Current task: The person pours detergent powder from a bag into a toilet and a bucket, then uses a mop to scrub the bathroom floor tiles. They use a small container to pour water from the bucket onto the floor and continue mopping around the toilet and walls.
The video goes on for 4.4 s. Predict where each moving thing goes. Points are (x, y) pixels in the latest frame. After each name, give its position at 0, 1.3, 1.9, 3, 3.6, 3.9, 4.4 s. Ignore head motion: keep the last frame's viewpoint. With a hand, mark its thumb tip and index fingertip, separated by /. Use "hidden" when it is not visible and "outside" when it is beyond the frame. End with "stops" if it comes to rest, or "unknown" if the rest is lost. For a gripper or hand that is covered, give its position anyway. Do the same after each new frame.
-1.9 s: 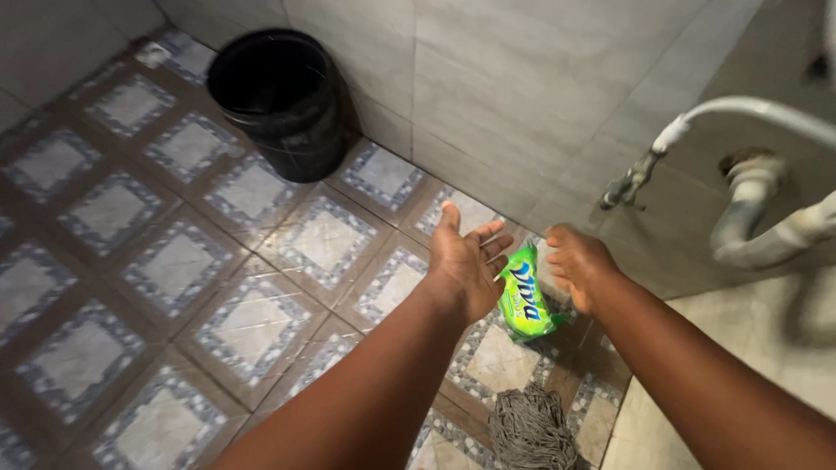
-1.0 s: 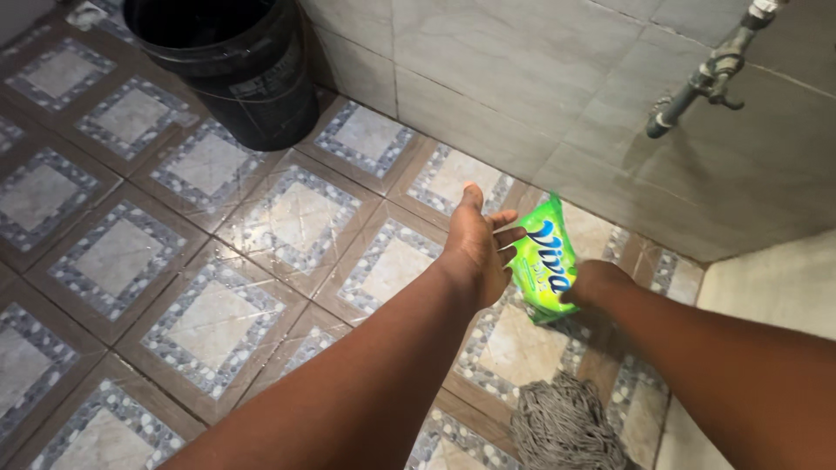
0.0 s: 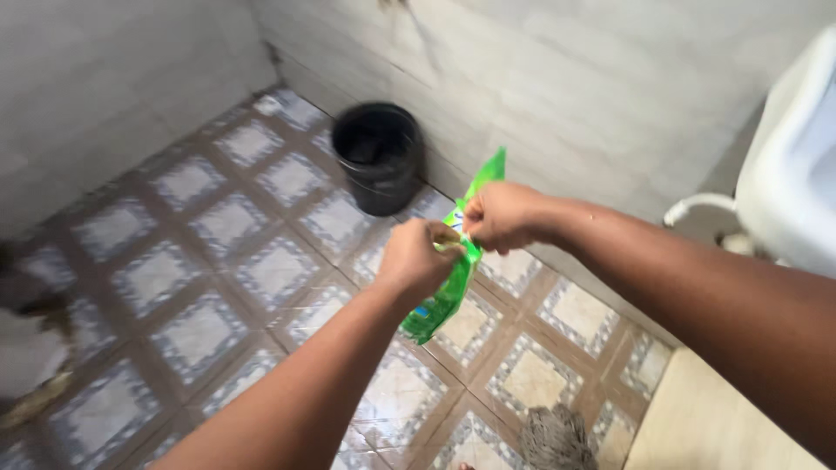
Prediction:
green Viva detergent bag: (451, 268) outside outside outside outside outside outside
left hand: (457, 255)/(455, 247) outside outside outside outside outside outside
right hand: (472, 236)/(476, 244) outside outside outside outside outside outside

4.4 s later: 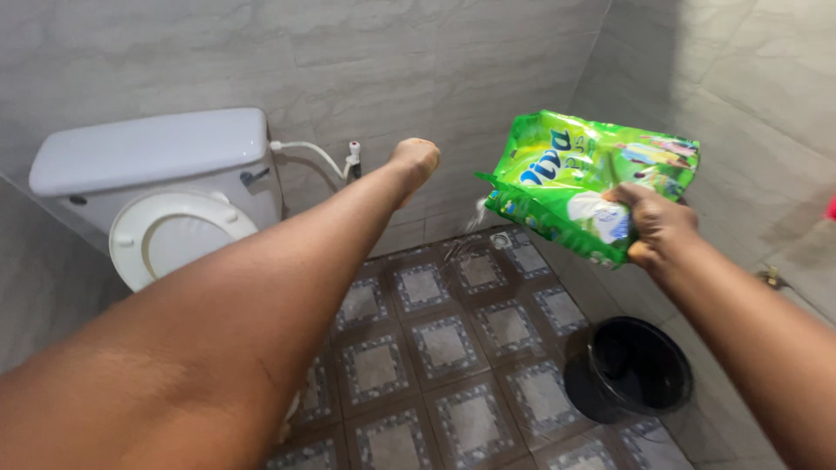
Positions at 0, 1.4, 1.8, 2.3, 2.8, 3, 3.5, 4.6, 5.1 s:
green Viva detergent bag: (588, 183) (167, 449) (14, 406) (13, 256) outside outside (61, 212) (122, 364) outside
left hand: (439, 160)/(442, 158) (70, 373)/(100, 384) outside outside outside/(4, 262) outside/(2, 266) outside (36, 354)/(54, 361) (100, 465)/(109, 455)
right hand: (611, 191)/(616, 185) outside/(238, 404) outside/(14, 416) outside/(4, 232) outside/(36, 159) outside/(36, 170) (56, 199)/(76, 195) (142, 350)/(160, 325) outside/(353, 436)

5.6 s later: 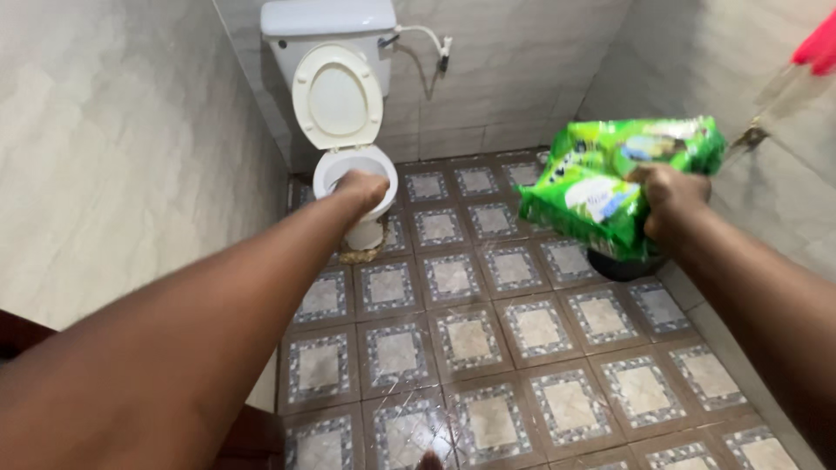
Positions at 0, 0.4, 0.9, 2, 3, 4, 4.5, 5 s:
green Viva detergent bag: (614, 180) (646, 272) (602, 291) (526, 325) outside outside (795, 206) (745, 198)
left hand: (381, 186)/(375, 193) (432, 231)/(425, 237) (434, 263)/(425, 269) (353, 328)/(352, 328) (611, 262)/(608, 270) (699, 238)/(693, 232) (629, 186)/(621, 175) (723, 171)/(669, 188)
right hand: (630, 178)/(636, 177) (665, 264)/(666, 260) (632, 286)/(632, 276) (552, 325)/(560, 306) outside outside outside (789, 219)/(759, 211)

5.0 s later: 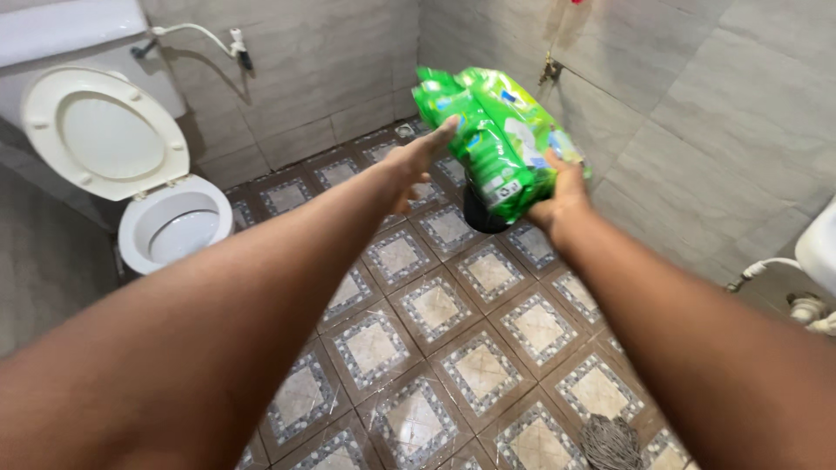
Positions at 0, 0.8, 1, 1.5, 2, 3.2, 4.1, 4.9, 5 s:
green Viva detergent bag: (499, 141) (513, 174) (523, 203) (590, 275) (633, 323) (679, 293) stops
string mop with wooden handle: (611, 444) (611, 444) (611, 444) (611, 444) (611, 444) (611, 444) (611, 444) outside outside
left hand: (455, 123)/(436, 151) (517, 181)/(512, 150) (528, 203)/(528, 176) (534, 258)/(527, 242) (590, 287)/(592, 268) (678, 331)/(682, 303) outside outside outside
right hand: (546, 149)/(525, 147) (568, 162)/(591, 105) (580, 174)/(587, 160) (593, 262)/(594, 256) (650, 304)/(653, 302) (679, 353)/(689, 340) outside outside outside

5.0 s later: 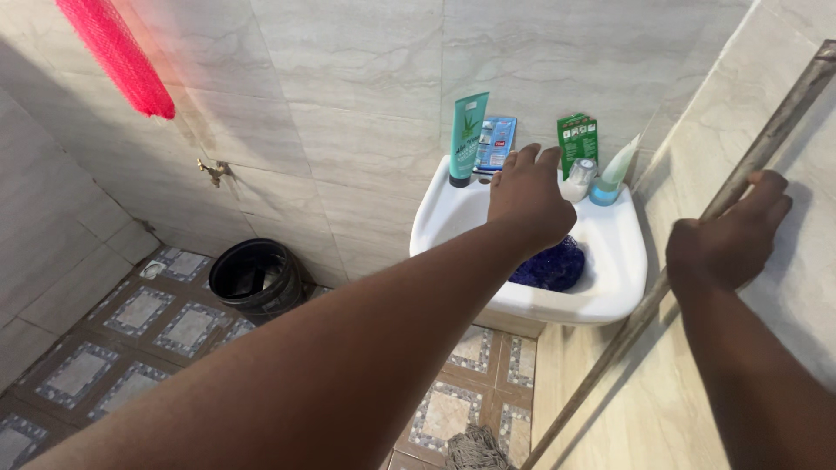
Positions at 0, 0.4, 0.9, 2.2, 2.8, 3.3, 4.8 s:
string mop with wooden handle: (653, 298) (532, 276) (221, 192) outside (61, 211) (113, 229) outside
small black water scoop: hidden hidden hidden hidden (223, 282) (271, 285) (97, 269)
left hand: (554, 203)/(555, 149) (552, 90)/(513, 64) outside outside (77, 213)/(83, 229) (121, 228)/(129, 242) outside
right hand: (700, 224)/(755, 180) (537, 192)/(540, 182) (117, 43)/(128, 58) (77, 205)/(85, 195) (219, 269)/(230, 271) (281, 285)/(290, 288) (118, 266)/(124, 272)

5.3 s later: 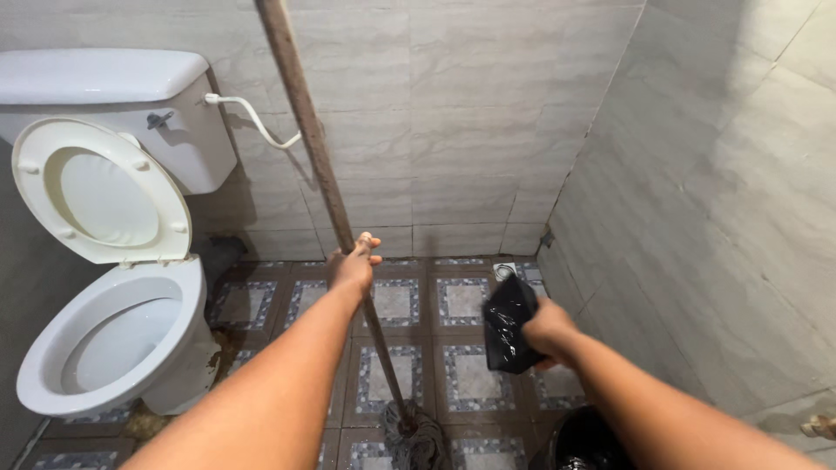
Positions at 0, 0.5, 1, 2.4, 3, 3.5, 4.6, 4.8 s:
string mop with wooden handle: (350, 258) (380, 277) (420, 289) (446, 307) (475, 226) (510, 248) (601, 128) (610, 124)
small black water scoop: (512, 324) (605, 407) hidden (607, 394) hidden hidden hidden hidden
left hand: (368, 232)/(378, 245) (388, 220)/(399, 233) (434, 162)/(438, 182) (481, 197)/(482, 214) (524, 143)/(520, 157) (504, 302)/(516, 319) (567, 199)/(567, 209) (598, 183)/(590, 194)
right hand: (529, 330)/(531, 307) (609, 413)/(613, 411) (621, 461)/(622, 461) (591, 424)/(645, 423) outside unknown

